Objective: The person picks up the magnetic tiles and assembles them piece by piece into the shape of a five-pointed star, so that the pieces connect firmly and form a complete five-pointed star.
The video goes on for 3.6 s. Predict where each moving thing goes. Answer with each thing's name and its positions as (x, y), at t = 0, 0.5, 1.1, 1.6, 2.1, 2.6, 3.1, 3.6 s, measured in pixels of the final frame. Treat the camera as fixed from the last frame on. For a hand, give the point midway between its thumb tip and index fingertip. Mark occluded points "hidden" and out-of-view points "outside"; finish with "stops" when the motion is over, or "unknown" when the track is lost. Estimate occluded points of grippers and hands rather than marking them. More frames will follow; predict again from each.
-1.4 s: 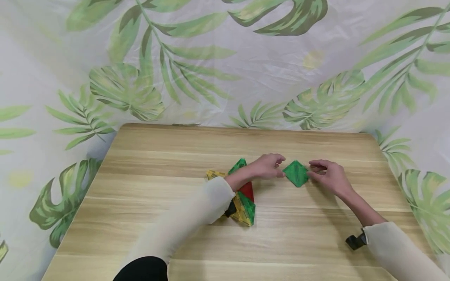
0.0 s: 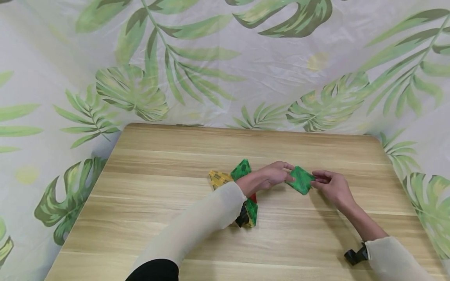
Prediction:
green magnetic tile pyramid: (301, 180) (301, 180) (297, 183) (282, 184) (265, 189) (260, 188) stops
left hand: (287, 174) (285, 177) (280, 178) (269, 173) (261, 180) (256, 179) (254, 180) (253, 181)
right hand: (302, 177) (300, 179) (297, 181) (282, 187) (263, 195) (257, 195) stops

